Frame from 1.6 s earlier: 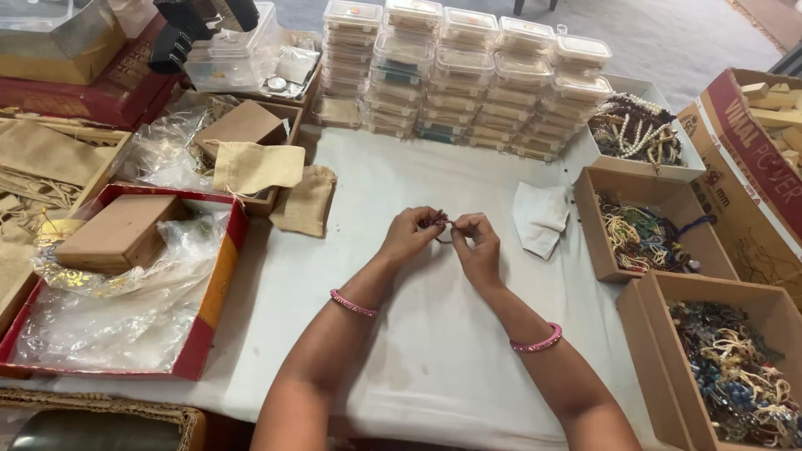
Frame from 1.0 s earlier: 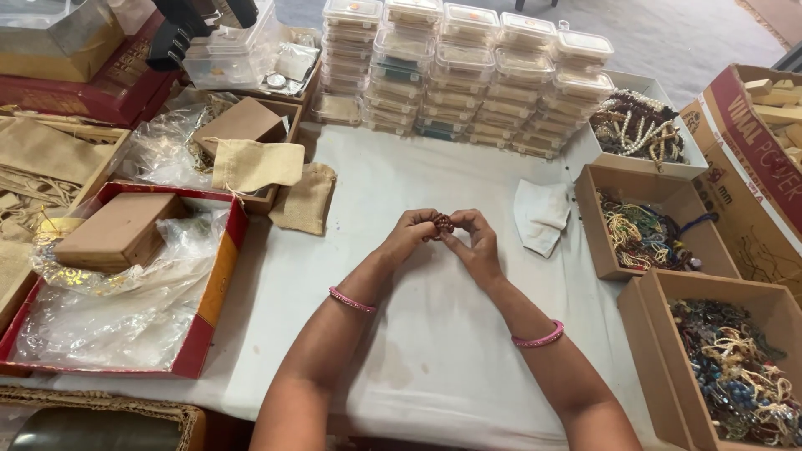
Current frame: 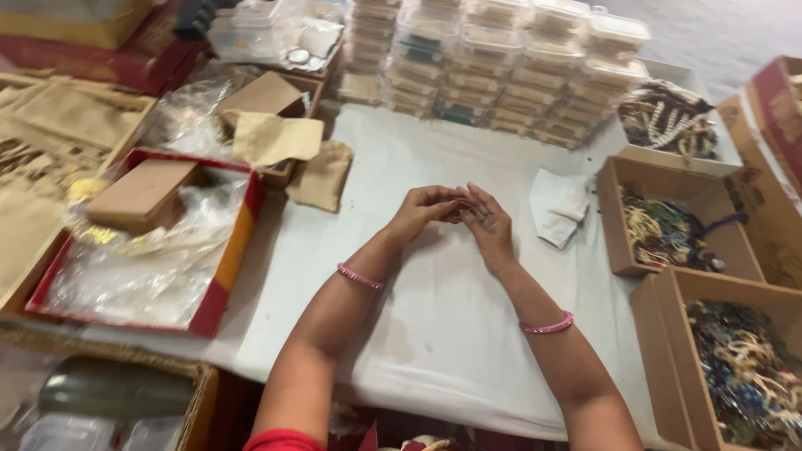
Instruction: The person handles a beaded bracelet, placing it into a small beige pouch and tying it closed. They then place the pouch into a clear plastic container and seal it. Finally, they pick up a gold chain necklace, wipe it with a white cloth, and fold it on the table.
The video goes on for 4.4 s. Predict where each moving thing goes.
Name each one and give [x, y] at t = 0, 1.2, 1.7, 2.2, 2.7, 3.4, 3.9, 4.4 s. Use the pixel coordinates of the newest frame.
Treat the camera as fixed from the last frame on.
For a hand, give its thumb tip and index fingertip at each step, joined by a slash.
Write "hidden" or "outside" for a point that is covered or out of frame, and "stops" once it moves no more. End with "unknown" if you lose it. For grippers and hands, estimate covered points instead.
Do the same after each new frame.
dark beaded bracelet: [459, 209] [458, 223] [456, 225] [459, 226] [458, 226] [457, 226] [455, 228] [444, 228]
small clear plastic bag: hidden hidden hidden hidden hidden [195, 261] [198, 231] [420, 214]
left hand: [452, 202]/[461, 194] [216, 283]/[188, 288] [206, 308]/[191, 285] [190, 297]/[184, 289] [201, 275]/[189, 276] [180, 273]/[181, 279] [210, 263]/[201, 262] [426, 221]/[430, 207]
right hand: [464, 213]/[469, 184] [465, 222]/[461, 210] [465, 225]/[461, 211] [466, 225]/[462, 213] [465, 226]/[461, 213] [464, 225]/[459, 213] [462, 226]/[457, 215] [451, 225]/[446, 214]

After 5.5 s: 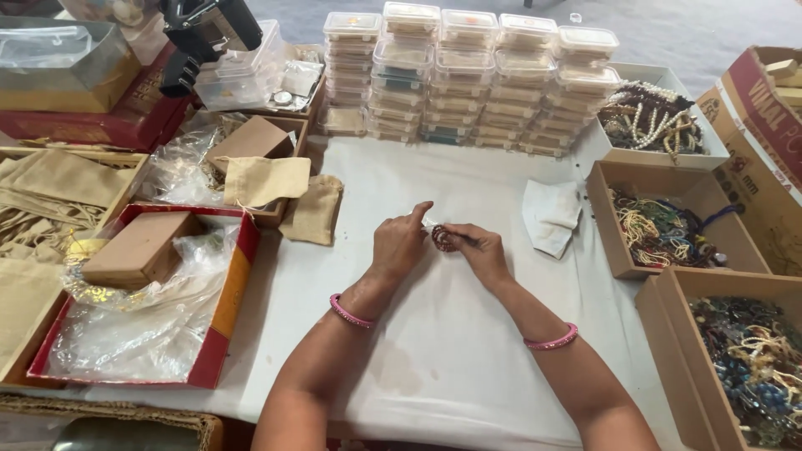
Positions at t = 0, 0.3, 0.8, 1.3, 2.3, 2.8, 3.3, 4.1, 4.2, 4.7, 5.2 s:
dark beaded bracelet: [442, 238] [445, 242] [448, 250] [449, 250] [446, 254] [440, 246] [433, 244] [437, 244] [436, 244] [441, 246] [435, 244]
small clear plastic bag: [429, 225] [439, 235] [444, 238] [446, 245] [444, 251] [439, 244] stops
left hand: [423, 231]/[427, 202] [435, 235]/[444, 217] [444, 244]/[440, 216] [446, 250]/[450, 202] [448, 258]/[450, 220] [442, 251]/[445, 197] [436, 247]/[435, 189] [436, 246]/[436, 225] [433, 245]/[436, 224] [446, 254]/[443, 226] [442, 251]/[445, 213]
right hand: [452, 238]/[445, 225] [453, 240]/[446, 232] [453, 247]/[446, 237] [454, 244]/[446, 234] [447, 247]/[442, 240] [443, 244]/[440, 233] [438, 256]/[432, 237] [443, 252]/[435, 240] [442, 257]/[433, 242] [450, 247]/[440, 234] [437, 254]/[435, 239]

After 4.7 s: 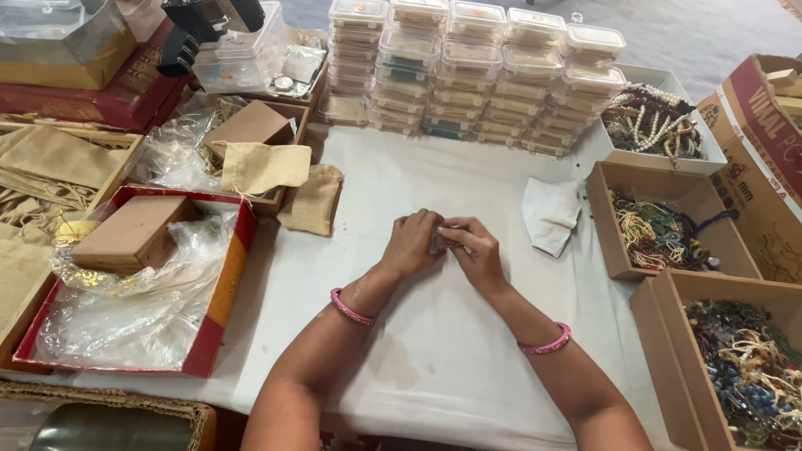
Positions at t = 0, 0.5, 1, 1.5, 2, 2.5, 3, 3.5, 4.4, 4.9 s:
dark beaded bracelet: [439, 242] [433, 239] [435, 238] [435, 233] [438, 239] [442, 231] [439, 236] [446, 233] [443, 231] [452, 221]
small clear plastic bag: [437, 241] [433, 236] [435, 236] [435, 231] [438, 236] [441, 226] [438, 233] [446, 232] [443, 230] [451, 221]
left hand: [443, 251]/[441, 221] [439, 246]/[445, 209] [435, 246]/[442, 191] [435, 242]/[445, 192] [435, 245]/[450, 194] [438, 239]/[443, 201] [441, 236]/[450, 218] [446, 222]/[444, 218] [429, 205]/[428, 194] [434, 209]/[435, 200]
right hand: [448, 243]/[439, 230] [435, 249]/[434, 234] [439, 244]/[433, 234] [438, 245]/[433, 236] [442, 243]/[439, 226] [451, 232]/[446, 219] [449, 243]/[439, 232] [456, 229]/[452, 220] [461, 224]/[463, 225] [470, 221]/[473, 222]

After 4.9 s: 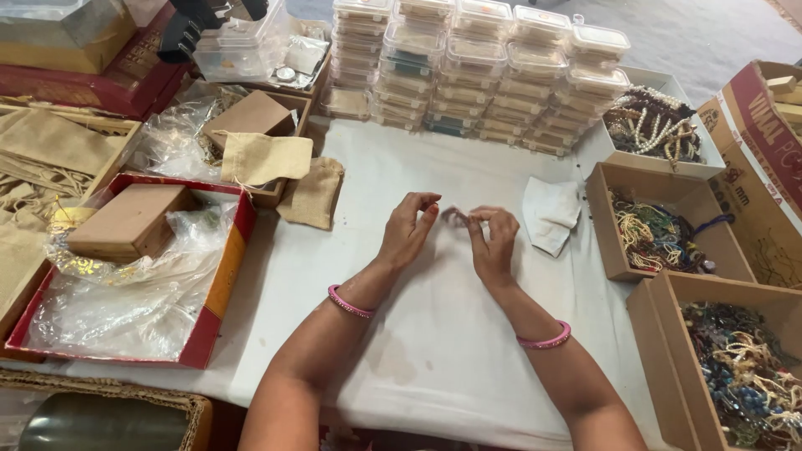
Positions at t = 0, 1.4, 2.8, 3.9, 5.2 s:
dark beaded bracelet: [454, 218] [452, 231] [457, 228] [450, 225] [461, 247]
small clear plastic bag: [452, 218] [452, 230] [453, 224] [444, 224] [457, 242]
left hand: [436, 205]/[437, 196] [450, 222]/[446, 218] [451, 227]/[454, 223] [420, 210]/[407, 202] [247, 159]/[238, 137]
right hand: [471, 218]/[474, 220] [458, 227]/[471, 207] [468, 218]/[468, 221] [455, 225]/[454, 223] [460, 248]/[454, 239]

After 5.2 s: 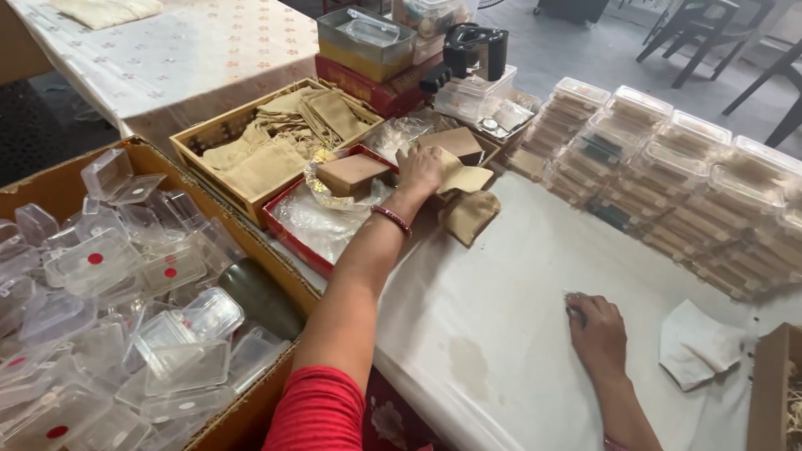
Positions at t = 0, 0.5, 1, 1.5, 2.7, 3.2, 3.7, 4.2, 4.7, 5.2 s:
dark beaded bracelet: [574, 312] [574, 313] [577, 312] [577, 314] [588, 289] [575, 291] [559, 290] hidden hidden hidden
small clear plastic bag: [571, 306] [571, 306] [574, 305] [576, 308] [586, 285] [573, 287] [559, 289] hidden hidden hidden
beige drawstring pouch: hidden hidden [239, 166] [452, 102] [529, 246] [527, 248] [553, 260] [552, 264] [555, 262] [569, 275]
left hand: [433, 165]/[434, 149] [297, 136]/[283, 133] [276, 160]/[263, 162] [447, 124]/[439, 117] [543, 272]/[543, 266] [542, 276]/[537, 276] [545, 296]/[564, 282] [551, 302]/[569, 288] [559, 294]/[565, 284] [560, 301]/[566, 278]
right hand: [572, 313]/[570, 301] [573, 314]/[571, 304] [575, 314]/[572, 302] [576, 315]/[574, 304] [599, 294]/[601, 289] [587, 296]/[586, 287] [562, 305]/[556, 293] [565, 310]/[567, 300] [561, 311]/[573, 290] [566, 309]/[572, 297]

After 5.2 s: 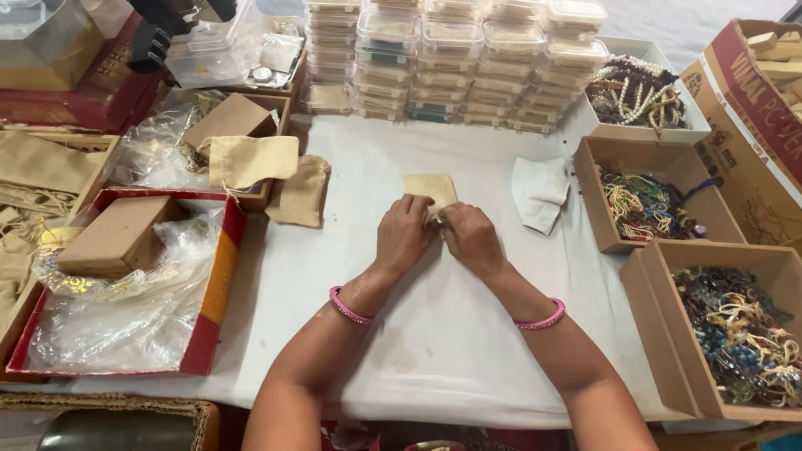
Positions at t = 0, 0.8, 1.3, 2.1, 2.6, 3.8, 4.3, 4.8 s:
beige drawstring pouch: [431, 197] [434, 198] [436, 193] [434, 201] [434, 209] [440, 217] [435, 228] [428, 207]
white cloth: [540, 193] [540, 193] [540, 193] [497, 168] [471, 168] [523, 187] stops
left hand: [436, 224]/[430, 202] [431, 228]/[424, 199] [432, 229]/[429, 206] [424, 223]/[431, 215] [422, 223]/[424, 220] [419, 175]/[407, 176] [437, 194]/[427, 179] [410, 232]/[418, 231]
right hand: [445, 227]/[444, 215] [441, 233]/[436, 218] [444, 219]/[444, 214] [513, 193]/[499, 172] [488, 200]/[470, 184] [468, 192]/[467, 182] [453, 208]/[452, 198] [438, 238]/[446, 224]

